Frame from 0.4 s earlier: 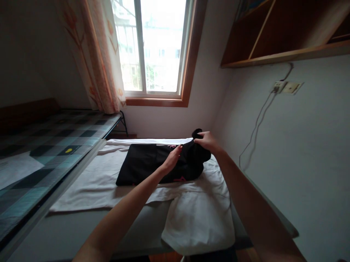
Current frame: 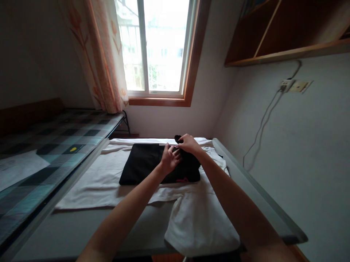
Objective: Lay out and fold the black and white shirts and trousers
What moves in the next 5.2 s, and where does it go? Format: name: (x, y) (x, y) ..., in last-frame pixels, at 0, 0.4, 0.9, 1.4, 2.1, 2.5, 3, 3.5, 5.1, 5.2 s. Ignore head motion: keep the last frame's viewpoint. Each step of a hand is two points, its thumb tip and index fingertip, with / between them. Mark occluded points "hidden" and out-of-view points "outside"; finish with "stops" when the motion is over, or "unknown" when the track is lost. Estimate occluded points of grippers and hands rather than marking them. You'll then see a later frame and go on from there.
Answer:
black shirt with pink lettering: (161, 162) (161, 163) (161, 163) (159, 163) (159, 163) (159, 163) (159, 163) (160, 163) (183, 162) (183, 162)
left hand: (169, 142)/(179, 143) (171, 151)/(164, 139) (170, 154)/(170, 148) (169, 163)/(166, 151) (168, 161)/(168, 154) (177, 166)/(175, 155) (166, 156)/(169, 153) (157, 152)/(158, 149) (166, 156)/(166, 157) (160, 154)/(160, 156)
right hand: (177, 146)/(176, 144) (173, 151)/(171, 153) (186, 154)/(187, 154) (180, 161)/(175, 154) (181, 158)/(180, 151) (180, 155)/(177, 152) (186, 154)/(189, 163) (183, 154)/(182, 158) unknown

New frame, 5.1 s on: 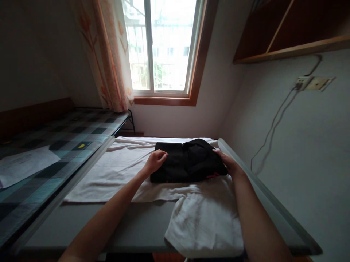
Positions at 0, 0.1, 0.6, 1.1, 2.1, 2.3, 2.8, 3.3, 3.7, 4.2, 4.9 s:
black shirt with pink lettering: (186, 162) (186, 162) (175, 160) (168, 160) (168, 161) (168, 162) (167, 161) (167, 161) (168, 161) (163, 122) (167, 153)
left hand: (168, 155)/(169, 157) (163, 153)/(163, 155) (151, 145)/(158, 148) (160, 149)/(157, 146) unknown

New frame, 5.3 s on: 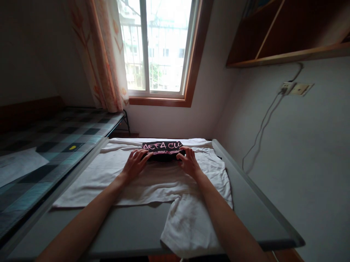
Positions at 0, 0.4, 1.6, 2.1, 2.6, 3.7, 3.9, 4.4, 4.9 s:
left hand: (144, 161)/(153, 154) (145, 160)/(151, 157) (143, 165)/(152, 158) (146, 165)/(151, 160) (147, 160)/(150, 161) (135, 158)/(135, 155) stops
right hand: (181, 161)/(177, 159) (180, 158)/(175, 153) (181, 160)/(179, 158) (179, 161)/(180, 163) (178, 159)/(181, 161) (184, 155)/(184, 162) (192, 153)/(192, 156) (207, 158)/(209, 156) (193, 152)/(192, 155)

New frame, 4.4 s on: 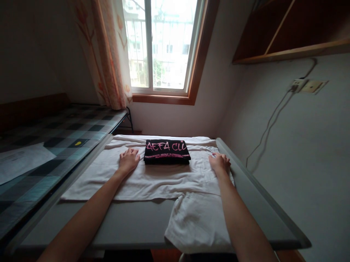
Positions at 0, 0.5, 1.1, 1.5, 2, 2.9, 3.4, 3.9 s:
black shirt with pink lettering: (167, 151) (167, 151) (167, 152) (167, 152) (179, 153) (198, 156) stops
left hand: (139, 155)/(138, 152) (139, 154)/(139, 152) (153, 160)/(155, 158) (155, 164)/(156, 159) (151, 158)/(153, 157) (124, 151)/(122, 149) (115, 150)/(108, 147) (121, 149)/(114, 150)
right hand: (211, 157)/(213, 154) (197, 150)/(196, 153) (185, 152)/(188, 162) (185, 152)/(188, 152) unknown

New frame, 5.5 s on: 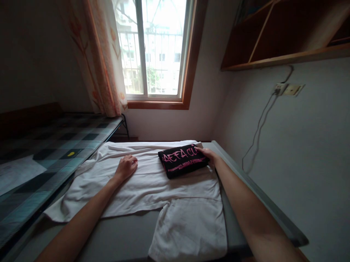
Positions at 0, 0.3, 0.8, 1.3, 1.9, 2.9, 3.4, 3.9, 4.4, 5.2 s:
black shirt with pink lettering: (183, 160) (184, 159) (214, 142) (223, 150) stops
white T-shirt: (152, 183) (152, 183) (152, 183) (152, 183) (152, 183) (155, 181) (156, 174) (158, 171) stops
left hand: (136, 162)/(136, 162) (136, 162)/(136, 164) (136, 163)/(137, 164) (136, 163)/(137, 163) (136, 164)/(138, 164) (133, 164)/(123, 156) (134, 159)/(125, 152) (134, 156)/(127, 151) (127, 164)/(122, 158) (127, 162)/(122, 156)
right hand: (194, 148)/(195, 152) (195, 154)/(192, 151) (221, 143)/(226, 139) (230, 153)/(242, 151) (198, 158)/(196, 155) (188, 167)/(194, 157) unknown

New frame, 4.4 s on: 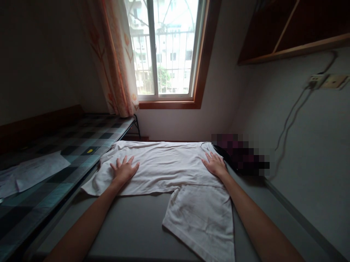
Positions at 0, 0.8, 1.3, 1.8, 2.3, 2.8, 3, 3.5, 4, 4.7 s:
left hand: (138, 163)/(134, 157) (139, 160)/(134, 155) (114, 159)/(108, 158) (110, 159)/(111, 155) (117, 161)/(113, 161) (116, 157)/(112, 157) (114, 157)/(110, 157) (95, 166)/(88, 170) unknown
right hand: (203, 159)/(206, 153) (207, 163)/(210, 157) (207, 163)/(210, 157) (207, 163)/(209, 158) (207, 163)/(209, 158) (207, 163)/(209, 157) (207, 163)/(209, 157) (207, 163)/(210, 157) (207, 163)/(209, 158) (211, 162)/(210, 159)

